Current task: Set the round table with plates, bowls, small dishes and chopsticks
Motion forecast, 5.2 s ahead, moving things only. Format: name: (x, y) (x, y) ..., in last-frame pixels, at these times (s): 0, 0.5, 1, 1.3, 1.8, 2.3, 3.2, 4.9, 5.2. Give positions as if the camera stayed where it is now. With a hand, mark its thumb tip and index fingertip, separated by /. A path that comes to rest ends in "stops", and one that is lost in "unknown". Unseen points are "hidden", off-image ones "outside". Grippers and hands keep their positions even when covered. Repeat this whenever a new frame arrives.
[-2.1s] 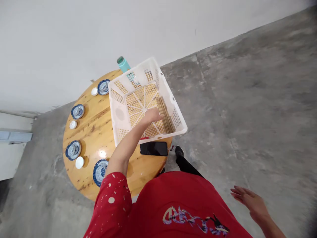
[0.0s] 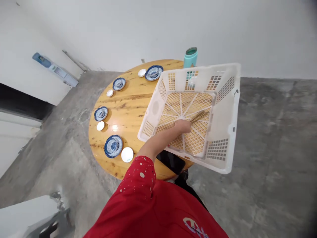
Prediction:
bundle of wooden chopsticks: (188, 123) (183, 96) (131, 163) (124, 159) (132, 152) (144, 154) (140, 154) (134, 116) (135, 113)
left hand: (186, 131)/(189, 128) (181, 108)/(183, 108) (137, 159)/(137, 162) (126, 158)/(131, 163) (128, 158)/(133, 164) (145, 153)/(143, 155) (141, 153)/(140, 156) (94, 143)/(98, 141) (94, 145)/(97, 144)

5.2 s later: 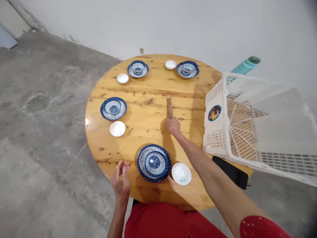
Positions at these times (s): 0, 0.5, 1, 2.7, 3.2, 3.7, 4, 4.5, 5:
pair of wooden chopsticks: hidden hidden hidden hidden (177, 118) (189, 173) (188, 178) (182, 176) (182, 176)
left hand: (124, 166)/(123, 162) (125, 161)/(126, 158) (127, 163)/(129, 160) (136, 157)/(138, 155) (157, 149)/(160, 148) (187, 154)/(186, 158) (184, 154)/(183, 155) (184, 150)/(182, 149) (183, 150)/(182, 151)
right hand: (169, 121)/(171, 121) (168, 121)/(172, 123) (172, 119)/(175, 121) (173, 124)/(176, 122) (177, 128)/(178, 130) (194, 192)/(194, 192) (191, 196)/(191, 199) (183, 191)/(184, 195) (183, 191)/(183, 193)

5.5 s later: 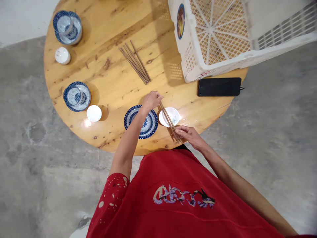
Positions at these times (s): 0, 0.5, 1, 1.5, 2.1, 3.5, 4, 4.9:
left hand: (161, 97)/(162, 100) (149, 87)/(149, 91) (122, 107)/(126, 108) (117, 127)/(120, 126) (128, 157)/(131, 156) (133, 167)/(135, 165) (132, 169)/(134, 166) (142, 188)/(145, 187)
right hand: (175, 131)/(175, 133) (174, 125)/(181, 125) (168, 121)/(172, 119) (167, 120)/(171, 119) (180, 122)/(181, 119) (168, 119)/(170, 116) (168, 119)/(170, 115) (163, 164)/(160, 160)

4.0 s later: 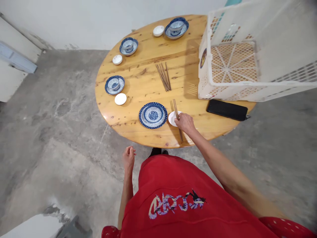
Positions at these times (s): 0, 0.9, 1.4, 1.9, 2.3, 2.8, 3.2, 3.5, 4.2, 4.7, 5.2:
pair of wooden chopsticks: hidden hidden hidden hidden hidden hidden hidden hidden hidden (159, 69) (153, 78)
left hand: (132, 147)/(134, 148) (132, 172)/(134, 175) (116, 153)/(119, 154) (90, 145)/(93, 146) (89, 127)/(94, 128) (93, 99)/(97, 101) (97, 90)/(100, 94) (98, 84)/(101, 88) (98, 81)/(101, 85) (97, 81)/(101, 84) (96, 85)/(100, 88)
right hand: (177, 119)/(179, 118) (159, 151)/(158, 150) (151, 151)/(152, 150) (115, 151)/(119, 151) (106, 135)/(108, 136) (132, 91)/(133, 94) (159, 79)/(163, 79) (161, 81)/(164, 82) (159, 81)/(163, 82) (152, 82)/(154, 82) (145, 86)/(145, 86)

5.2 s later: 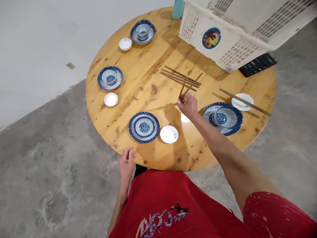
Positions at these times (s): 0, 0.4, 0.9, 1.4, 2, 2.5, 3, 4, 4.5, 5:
pair of wooden chopsticks: (188, 86) (202, 91) (199, 98) (173, 145) (171, 139) (171, 138) stops
left hand: (132, 150)/(133, 149) (139, 149)/(141, 147) (155, 144)/(158, 143) (179, 139)/(175, 144) (172, 135)/(173, 139) (171, 133)/(171, 136) (166, 138)/(166, 138) (166, 152)/(167, 157) (158, 151)/(160, 155) (153, 151)/(155, 154)
right hand: (179, 101)/(180, 101) (183, 104)/(184, 102) (184, 117)/(183, 118) (171, 159)/(174, 159) (170, 153)/(172, 158) (171, 152)/(173, 157) (170, 151)/(169, 154) (168, 150)/(169, 157) (178, 150)/(176, 154) (190, 131)/(187, 134)

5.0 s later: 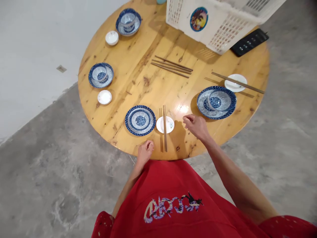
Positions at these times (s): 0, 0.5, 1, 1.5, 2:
left hand: (151, 143)/(154, 146) (159, 139)/(163, 143) (161, 138)/(165, 141) (162, 138)/(163, 142) (155, 143)/(157, 145)
right hand: (185, 119)/(183, 122) (175, 108)/(169, 104) (170, 109)/(164, 106) (174, 102)/(170, 100) (177, 76)/(175, 71)

